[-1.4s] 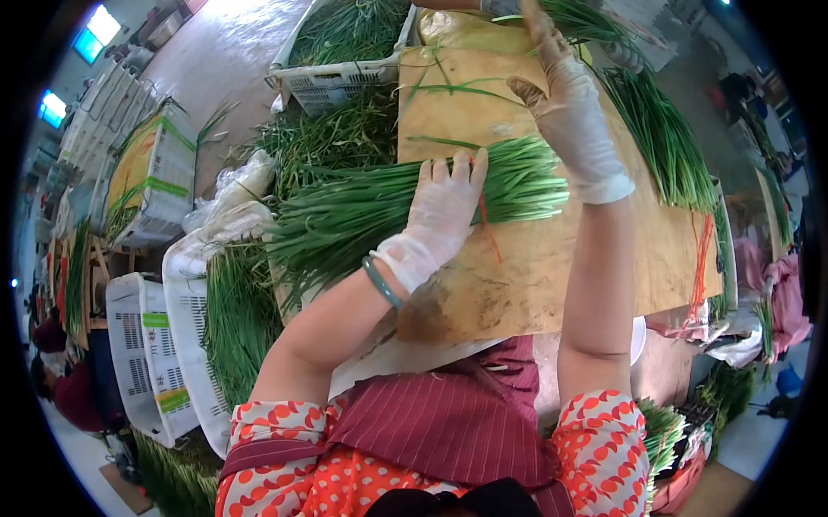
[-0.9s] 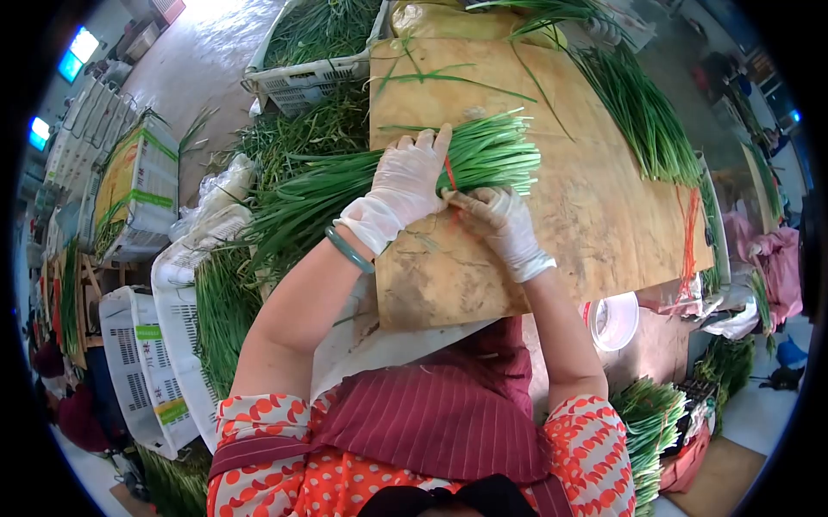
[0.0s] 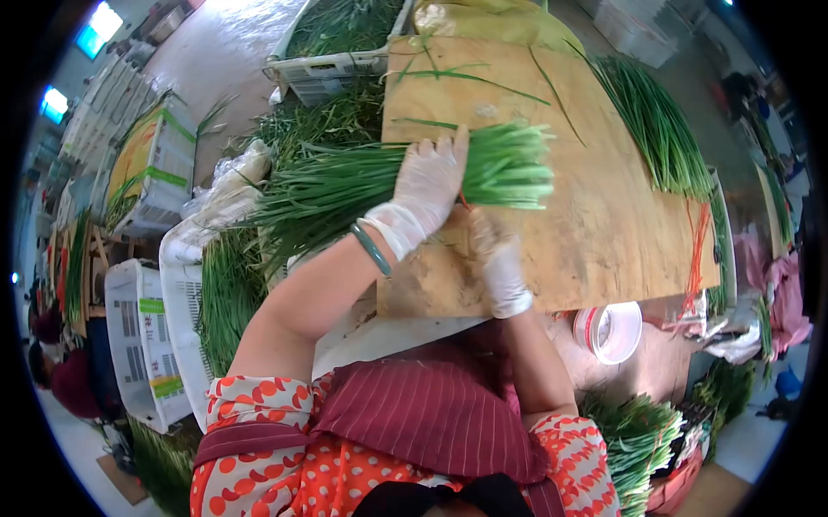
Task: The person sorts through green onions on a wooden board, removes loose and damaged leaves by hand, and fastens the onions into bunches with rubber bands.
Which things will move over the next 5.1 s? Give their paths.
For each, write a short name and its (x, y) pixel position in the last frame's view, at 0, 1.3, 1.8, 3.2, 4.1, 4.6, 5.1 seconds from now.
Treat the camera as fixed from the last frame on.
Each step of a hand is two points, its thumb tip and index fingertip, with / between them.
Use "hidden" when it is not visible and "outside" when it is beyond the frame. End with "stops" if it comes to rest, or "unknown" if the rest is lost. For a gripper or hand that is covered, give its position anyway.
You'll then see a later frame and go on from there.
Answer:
bunch of green onions: (401, 178) (380, 192) (357, 199) (361, 203) (330, 182) stops
left hand: (448, 182)/(457, 129) (445, 184)/(451, 158) (405, 242)/(407, 208) (409, 264)/(417, 233) (337, 208)/(308, 173) (362, 177)/(369, 170) (295, 162)/(297, 139)
right hand: (469, 209)/(464, 218) (327, 119)/(320, 110) (338, 175)/(340, 157) (319, 167)/(317, 162) (258, 95)/(265, 104) (344, 161)/(338, 145) (405, 23)/(406, 16)

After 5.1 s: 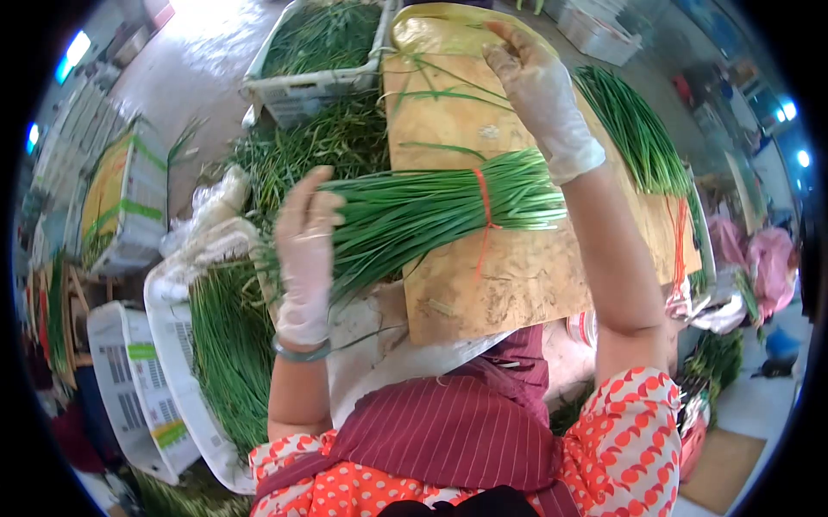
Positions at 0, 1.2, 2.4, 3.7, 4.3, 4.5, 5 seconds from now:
bunch of green onions: (427, 209) (626, 296) outside (660, 474) stops
red tie string: hidden hidden hidden (684, 246) (603, 235) (596, 230) (580, 227)
left hand: (327, 197)/(326, 171) (642, 304)/(655, 272) (587, 227)/(596, 208) (503, 230)/(498, 202) (585, 264)/(585, 238) (609, 270)/(616, 245) (563, 280)/(577, 268)
right hand: (472, 59)/(462, 48) (656, 293)/(641, 277) outside (696, 276)/(686, 273) (620, 295)/(603, 303) (668, 267)/(665, 264) (685, 240)/(684, 237)

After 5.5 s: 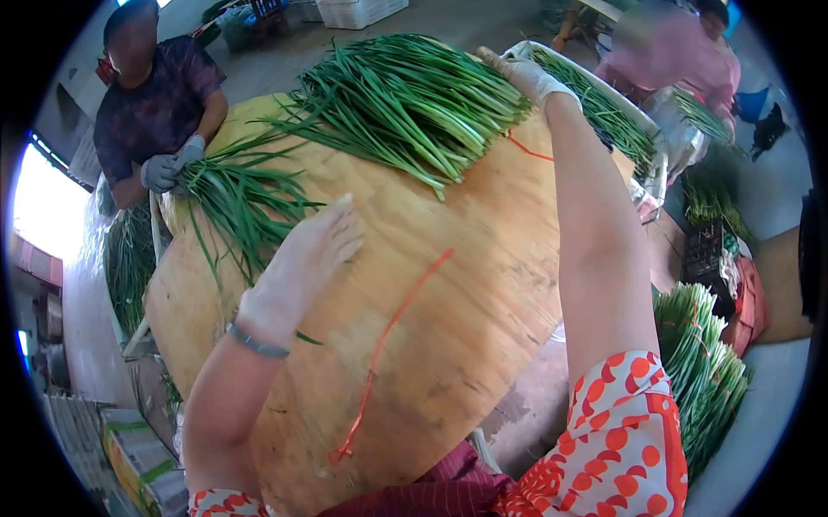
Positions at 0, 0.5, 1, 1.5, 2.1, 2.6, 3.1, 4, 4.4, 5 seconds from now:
bunch of green onions: (404, 101) (378, 120) (364, 131) (336, 172) (328, 200) (165, 309) (141, 354) (189, 388) (160, 420) (228, 453)
left hand: (322, 209)/(346, 205) (363, 109)/(373, 124) (327, 119)/(334, 130) (306, 157)/(325, 161) (304, 204)/(327, 202) (184, 421)/(151, 350) (191, 420)/(195, 407) (172, 406)/(191, 391) (157, 455)/(175, 431) (208, 470)/(237, 458)
right hand: (480, 52)/(491, 62) (379, 123)/(403, 109) (418, 66)/(447, 78) (329, 141)/(339, 161) (323, 198)/(328, 202) (180, 424)/(147, 256) (201, 435)/(149, 339) (176, 427)/(196, 385) (179, 472)/(186, 404) (225, 492)/(233, 470)

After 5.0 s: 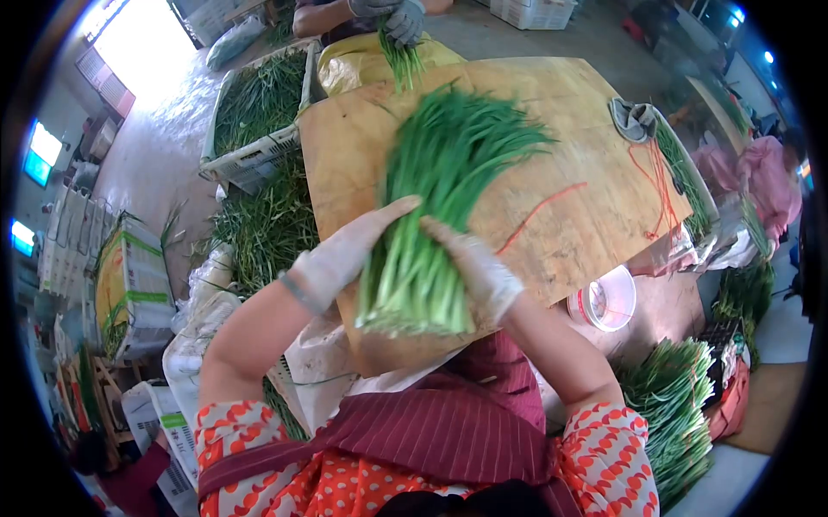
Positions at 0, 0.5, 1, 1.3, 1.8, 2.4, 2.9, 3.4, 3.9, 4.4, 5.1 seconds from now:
bunch of green onions: (433, 200) (278, 207) (522, 174) (518, 197) (505, 199) (521, 204) (519, 188) (520, 193) (513, 200) stops
red tie string: (520, 230) (520, 230) (520, 230) (520, 230) (520, 230) (487, 246) (451, 263) (588, 218) (480, 217) (483, 209) (472, 212)
left hand: (401, 204)/(417, 219) (249, 215)/(278, 211) (541, 200)/(536, 199) (530, 213)/(532, 220) (523, 222)/(518, 219) (518, 206)/(522, 216) (500, 203)/(486, 218) (502, 204)/(475, 225) (476, 229)/(475, 221) (497, 229)/(496, 225) (497, 223)/(496, 222)
right hand: (423, 220)/(415, 222) (272, 219)/(279, 211) (564, 213)/(550, 193) (551, 229)/(541, 209) (539, 237)/(545, 212) (567, 224)/(574, 213) (498, 276)/(486, 266) (434, 270)/(433, 265) (499, 227)/(495, 223) (509, 219)/(505, 213) (591, 219)/(589, 215)

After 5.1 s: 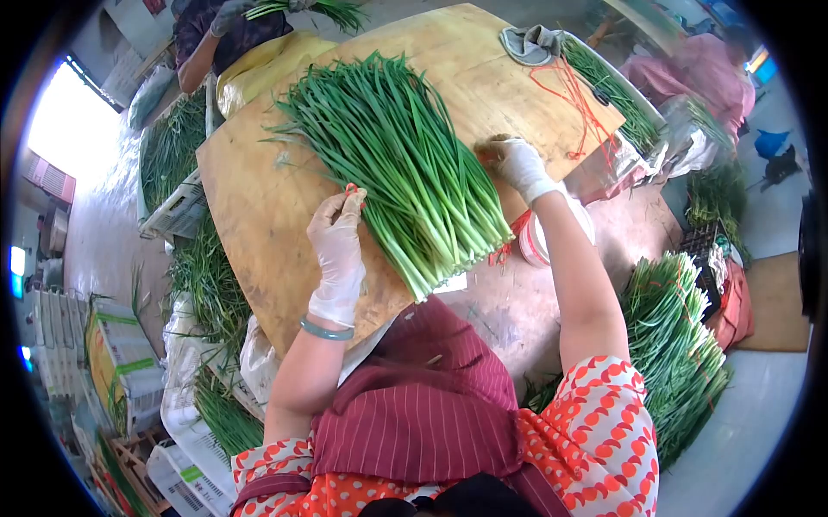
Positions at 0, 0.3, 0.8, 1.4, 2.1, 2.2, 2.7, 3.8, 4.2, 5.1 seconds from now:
bunch of green onions: (395, 168) (395, 168) (395, 168) (395, 168) (323, 211) (319, 214) (323, 216) (310, 215) (319, 226) (323, 223)
red tie string: (353, 191) (353, 190) (354, 190) (344, 197) (285, 275) (271, 292) (256, 290) (241, 260) (242, 282) hidden
left hand: (359, 196)/(359, 195) (355, 194)/(357, 194) (353, 194)/(355, 194) (346, 199)/(349, 198) (267, 232)/(278, 237) (266, 242)/(277, 247) (267, 258)/(275, 257) (264, 258)/(269, 262) (265, 262)/(270, 262) (268, 280)/(269, 273)
right hand: (486, 156)/(485, 153) (488, 175)/(490, 177) (472, 153)/(468, 152) (468, 159)/(465, 164) (315, 263)/(300, 252) (299, 274)/(264, 254) (295, 289)/(288, 290) (258, 261)/(253, 257) (282, 264)/(281, 263) (282, 274)/(285, 269)

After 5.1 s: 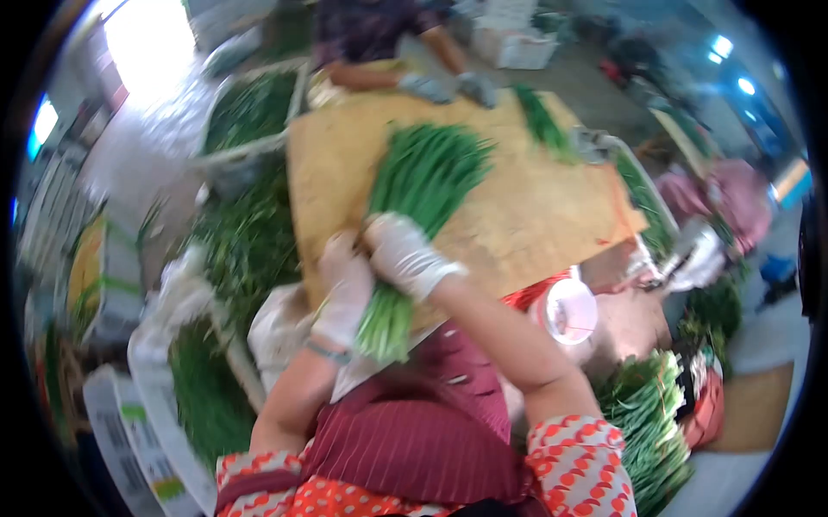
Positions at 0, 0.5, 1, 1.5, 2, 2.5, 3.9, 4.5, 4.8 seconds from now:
bunch of green onions: (411, 222) (418, 216) (425, 212) (434, 219) (442, 233) (333, 213) (314, 245) (302, 265) (297, 259)
red tie string: hidden hidden hidden hidden (435, 262) (379, 228) (355, 233) (338, 238) (338, 238)
left hand: (355, 245)/(357, 240) (357, 232)/(361, 234) (361, 235)/(367, 235) (388, 244)/(386, 242) (390, 252)/(395, 250) (373, 264)/(369, 247) (366, 265)/(349, 203) (376, 269)/(348, 206) (353, 274)/(334, 237)
right hand: (372, 245)/(373, 242) (373, 237)/(375, 233) (383, 239)/(386, 237) (397, 244)/(401, 242) (463, 252)/(450, 262) (378, 197)/(377, 209) (370, 251)/(373, 249) (359, 203)/(368, 192) (341, 199)/(354, 179)

